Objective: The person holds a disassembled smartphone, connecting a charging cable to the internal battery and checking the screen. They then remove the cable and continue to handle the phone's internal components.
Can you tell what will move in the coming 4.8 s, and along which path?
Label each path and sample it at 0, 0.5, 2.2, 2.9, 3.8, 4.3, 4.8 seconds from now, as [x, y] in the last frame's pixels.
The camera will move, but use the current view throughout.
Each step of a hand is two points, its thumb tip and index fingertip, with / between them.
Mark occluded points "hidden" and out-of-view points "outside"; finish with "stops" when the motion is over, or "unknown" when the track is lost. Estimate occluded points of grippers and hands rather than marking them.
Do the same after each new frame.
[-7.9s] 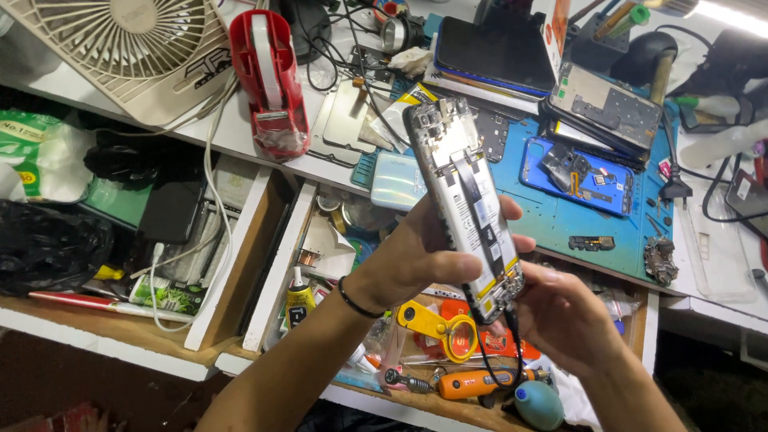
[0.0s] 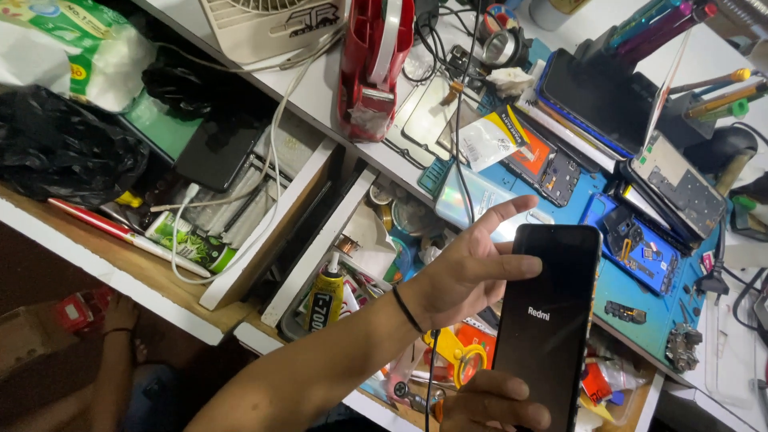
disassembled Redmi smartphone: [546, 326] [536, 329] outside outside outside outside outside
black charging cable: [468, 210] [465, 205] [486, 218] [501, 220] [503, 214] stops
left hand: [535, 265]/[537, 202] [534, 272]/[536, 202] outside/[755, 146] outside/[761, 151] outside/[761, 159] outside/[763, 155] outside
right hand: [538, 410]/[523, 389] [515, 388]/[520, 388] outside outside outside outside outside

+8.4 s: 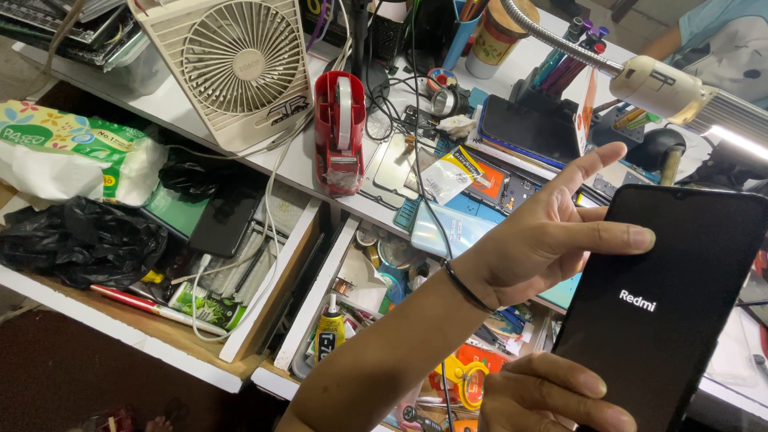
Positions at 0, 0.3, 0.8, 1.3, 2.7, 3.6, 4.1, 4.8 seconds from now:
disassembled Redmi smartphone: [658, 305] [656, 303] [554, 349] [642, 384] [603, 338] [575, 343] stops
black charging cable: [442, 230] [440, 227] [445, 213] hidden [491, 251] [503, 261] stops
left hand: [629, 243]/[622, 149] [631, 242]/[625, 150] [675, 318]/[695, 186] [683, 334]/[705, 227] [526, 372]/[503, 390] [536, 352]/[551, 316] [602, 359]/[620, 332] [596, 359]/[610, 330]
right hand: [600, 409]/[598, 391] [586, 402]/[598, 387] [553, 322]/[532, 351] unknown

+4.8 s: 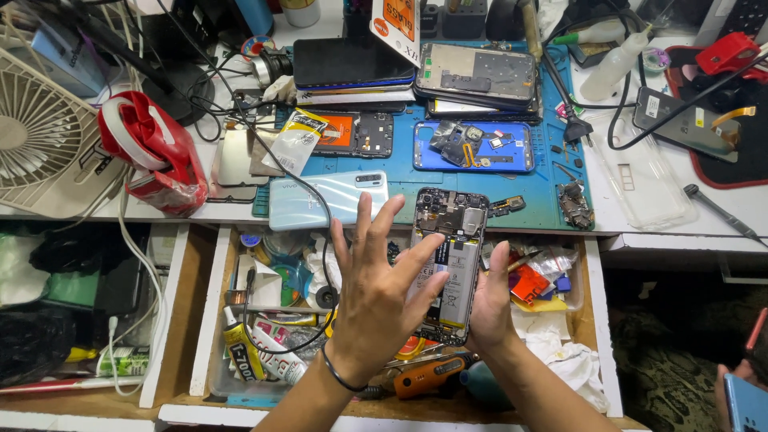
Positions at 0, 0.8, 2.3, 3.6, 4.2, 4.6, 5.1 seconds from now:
disassembled Redmi smartphone: [448, 264] [453, 262] [469, 256] [465, 255] [451, 263] [450, 263] [460, 254]
left hand: [443, 272]/[442, 236] [454, 273]/[455, 224] [422, 295]/[436, 251] [427, 289]/[411, 250] [418, 279]/[410, 255] [416, 279]/[412, 253] [429, 293]/[426, 267]
right hand: [506, 248]/[422, 243] [509, 247]/[422, 235] [510, 235]/[437, 228] [517, 238]/[431, 237] [487, 237]/[415, 247] [489, 240]/[420, 242] [525, 238]/[429, 227]

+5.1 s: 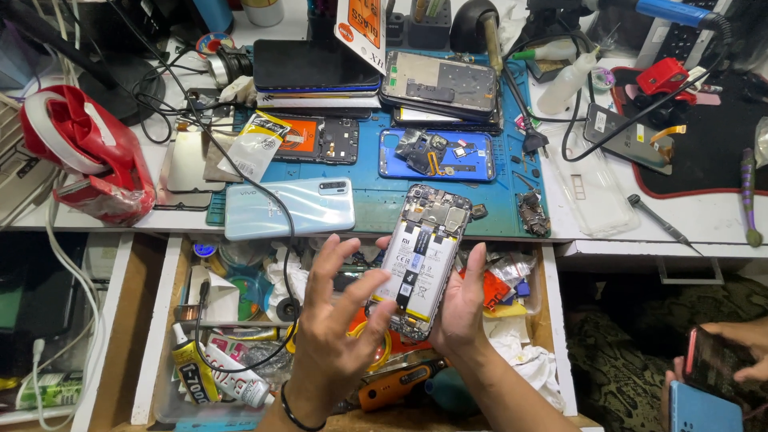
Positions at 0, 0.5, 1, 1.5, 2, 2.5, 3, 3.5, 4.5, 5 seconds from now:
disassembled Redmi smartphone: [422, 264] [435, 253] [429, 262] [427, 269] [413, 278] [412, 275] [421, 261] [423, 260] [403, 269] [405, 268]
left hand: [391, 306]/[388, 279] [434, 357]/[432, 305] [443, 339]/[443, 286] [418, 291]/[408, 230] [389, 282]/[392, 245] [390, 286]/[376, 227] [452, 348]/[446, 291] [455, 304]/[452, 249] [370, 280]/[360, 234] [405, 260]/[413, 245]
right hand: [484, 248]/[391, 237] [493, 256]/[400, 234] [484, 277]/[394, 248] [450, 272]/[390, 251] [423, 287]/[384, 282] [430, 274]/[392, 263] [486, 264]/[392, 245] [481, 262]/[394, 240] [442, 253]/[411, 261] [415, 266]/[397, 259]

